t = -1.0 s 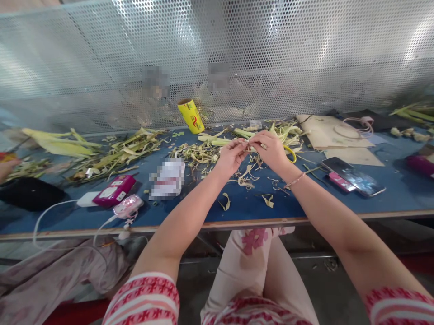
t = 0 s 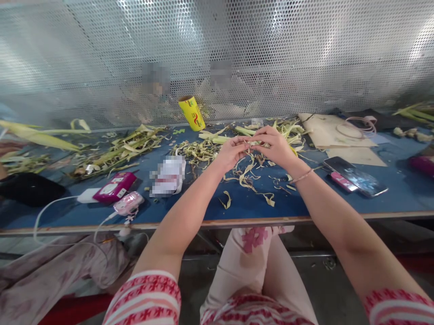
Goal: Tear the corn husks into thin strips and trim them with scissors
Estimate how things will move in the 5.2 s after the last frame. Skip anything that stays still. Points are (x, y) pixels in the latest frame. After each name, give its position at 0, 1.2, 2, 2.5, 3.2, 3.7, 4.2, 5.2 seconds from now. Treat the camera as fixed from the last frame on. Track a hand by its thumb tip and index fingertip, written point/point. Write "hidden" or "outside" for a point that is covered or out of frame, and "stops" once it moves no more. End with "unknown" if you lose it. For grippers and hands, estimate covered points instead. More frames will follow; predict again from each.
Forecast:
left hand: (253, 144)/(250, 139) (251, 146)/(249, 140) (254, 149)/(251, 145) (254, 151)/(251, 148) (252, 142)/(247, 138) (256, 143)/(253, 141) (252, 144)/(254, 145) (243, 137)/(238, 138)
right hand: (251, 145)/(247, 140) (249, 147)/(248, 145) (251, 144)/(261, 153) (253, 144)/(260, 152) (252, 141)/(258, 149) stops

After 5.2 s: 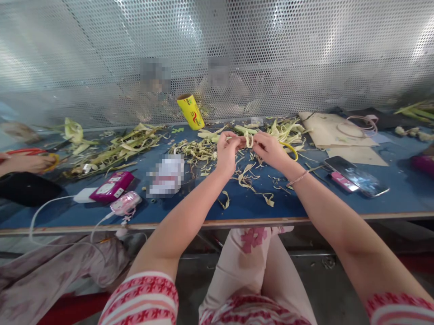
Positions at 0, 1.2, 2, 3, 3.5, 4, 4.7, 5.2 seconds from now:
small bunch of corn husk strips: (249, 140) (251, 144) (249, 148) (249, 148) (249, 150) (249, 149) (249, 148) (250, 144)
left hand: (242, 136)/(237, 137) (251, 146)/(248, 140) (253, 143)/(249, 145) (250, 142)/(249, 142) (247, 145)/(248, 145) (252, 142)/(249, 145) (252, 140)/(248, 144) (251, 145)/(250, 140)

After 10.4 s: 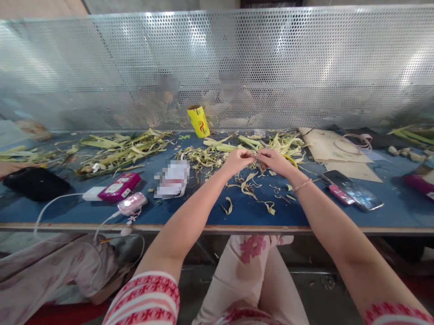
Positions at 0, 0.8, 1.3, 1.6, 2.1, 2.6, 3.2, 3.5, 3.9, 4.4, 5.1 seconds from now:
left hand: (255, 160)/(253, 160) (254, 162)/(252, 164) (254, 162)/(254, 164) (256, 160)/(255, 162) (254, 156)/(251, 159) (253, 156)/(250, 158) (251, 158)/(250, 159) (249, 152)/(248, 154) (246, 148)/(246, 149) (252, 154)/(251, 154) (254, 160)/(255, 160)
right hand: (255, 154)/(260, 163) (266, 164)/(263, 166) (257, 157)/(255, 156) (258, 154)/(256, 155) (256, 154)/(257, 155) (262, 153)/(257, 147) (260, 149)/(255, 149) (259, 147)/(254, 148) (264, 145)/(259, 144) (260, 154)/(259, 154) (258, 154)/(258, 154)

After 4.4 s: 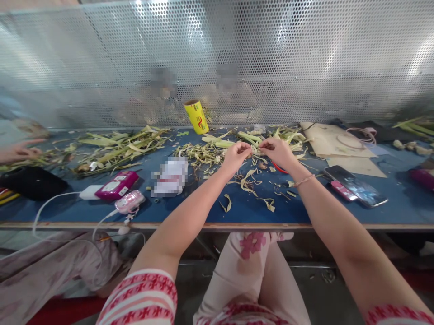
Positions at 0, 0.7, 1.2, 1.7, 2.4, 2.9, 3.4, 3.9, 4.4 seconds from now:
small bunch of corn husk strips: (254, 152) (256, 156) (257, 159) (255, 158) (254, 156) (253, 157) (254, 158) (256, 159) (259, 164)
left hand: (252, 150)/(250, 150) (253, 157)/(254, 156) (257, 158)/(256, 160) (256, 156)/(255, 157) (256, 151)/(253, 153) (254, 153)/(254, 155) (257, 153)/(252, 154) (260, 156)/(257, 155) (265, 165)/(260, 162)
right hand: (260, 150)/(259, 150) (257, 150)/(258, 149) (263, 142)/(264, 141) (255, 151)/(248, 155) (258, 150)/(250, 151) (257, 151)/(249, 153) (254, 150)/(252, 144) (257, 153)/(250, 154) (260, 159)/(257, 164)

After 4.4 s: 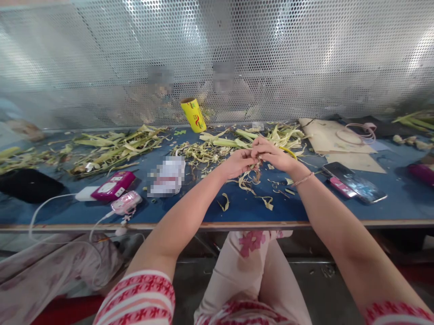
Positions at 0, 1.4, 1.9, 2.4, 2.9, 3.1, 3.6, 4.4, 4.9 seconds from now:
small bunch of corn husk strips: (257, 162) (257, 165) (258, 165) (254, 155) (254, 154) (253, 153) (253, 153) stops
left hand: (263, 162)/(258, 159) (261, 166)/(259, 165) (262, 167)/(260, 165) (258, 152)/(252, 146) (256, 148)/(252, 147) (254, 147)/(250, 146) stops
right hand: (258, 157)/(255, 162) (257, 161)/(258, 162) (259, 163)/(262, 163) (255, 150)/(257, 154) (251, 148)/(254, 149) (252, 148)/(254, 148) (252, 147)/(252, 148) (251, 151)/(254, 148) (254, 150)/(252, 152)

